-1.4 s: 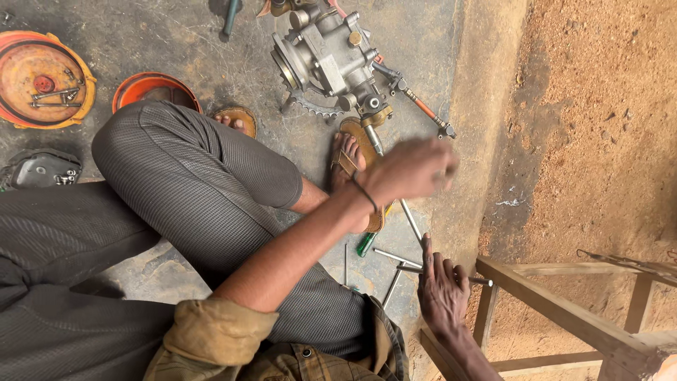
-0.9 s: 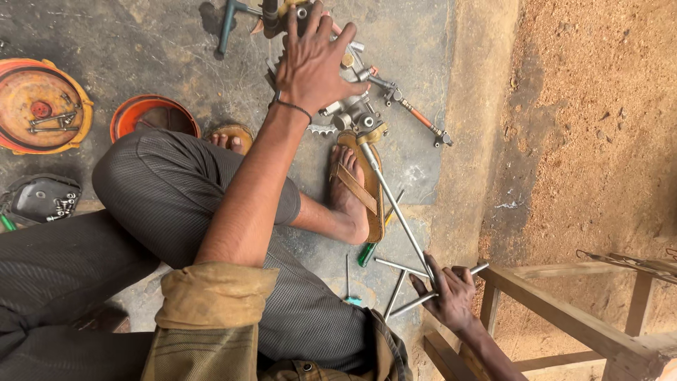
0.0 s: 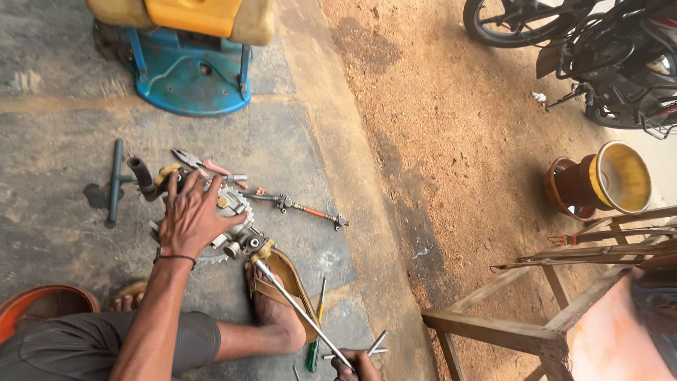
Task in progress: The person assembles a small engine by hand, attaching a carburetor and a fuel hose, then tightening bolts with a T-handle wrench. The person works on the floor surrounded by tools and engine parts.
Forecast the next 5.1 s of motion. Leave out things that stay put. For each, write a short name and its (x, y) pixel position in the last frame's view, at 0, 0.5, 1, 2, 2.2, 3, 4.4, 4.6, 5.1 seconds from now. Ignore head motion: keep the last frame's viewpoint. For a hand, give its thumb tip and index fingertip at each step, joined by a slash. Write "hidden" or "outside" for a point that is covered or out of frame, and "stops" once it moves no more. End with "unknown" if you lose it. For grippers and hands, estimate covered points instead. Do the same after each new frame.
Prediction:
long steel T-handle socket wrench: (308, 320) (296, 318) (334, 311) (334, 290) (335, 289) (326, 297) (338, 284) (339, 287) (335, 282)
left hand: (246, 218)/(221, 174) (249, 223)/(223, 182) (319, 267)/(319, 251) (334, 304)/(333, 310) (333, 300)/(335, 306) (333, 312)/(345, 312) (337, 295)/(344, 295) (335, 293)/(342, 295) (332, 287)/(338, 293)
right hand: (348, 346)/(343, 362) (343, 329)/(337, 335) (366, 349)/(359, 344) (367, 329)/(367, 311) (369, 328)/(368, 309) (364, 341)/(378, 323) (389, 328)/(394, 313) (397, 328)/(399, 323) (390, 325)/(390, 326)

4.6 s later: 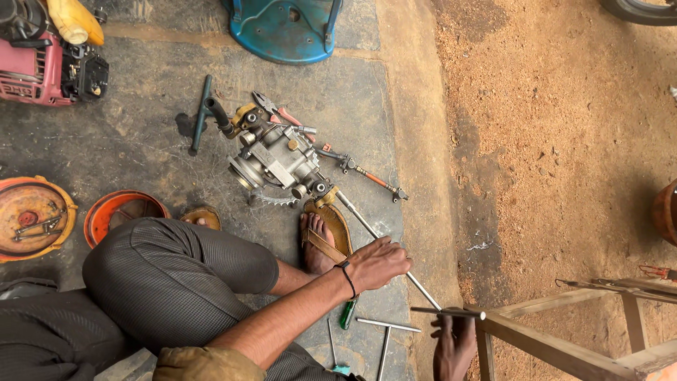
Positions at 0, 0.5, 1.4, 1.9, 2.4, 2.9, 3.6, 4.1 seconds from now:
long steel T-handle socket wrench: (394, 256) (389, 251) (393, 246) (397, 235) (402, 220) (420, 204) (402, 214) (412, 215)
left hand: (389, 261)/(395, 265) (386, 255)/(391, 262) (390, 250)/(392, 258) (383, 193)/(384, 195) (318, 141)/(297, 113) (316, 133)/(293, 104) (315, 134)/(293, 104) (325, 136)/(308, 105)
right hand: (447, 310)/(449, 307) (439, 306)/(438, 307) (428, 308)/(447, 283) (425, 265)/(432, 260) (460, 238)/(445, 248) (491, 237)/(491, 234) (446, 236)/(439, 239) (497, 242)/(486, 237)

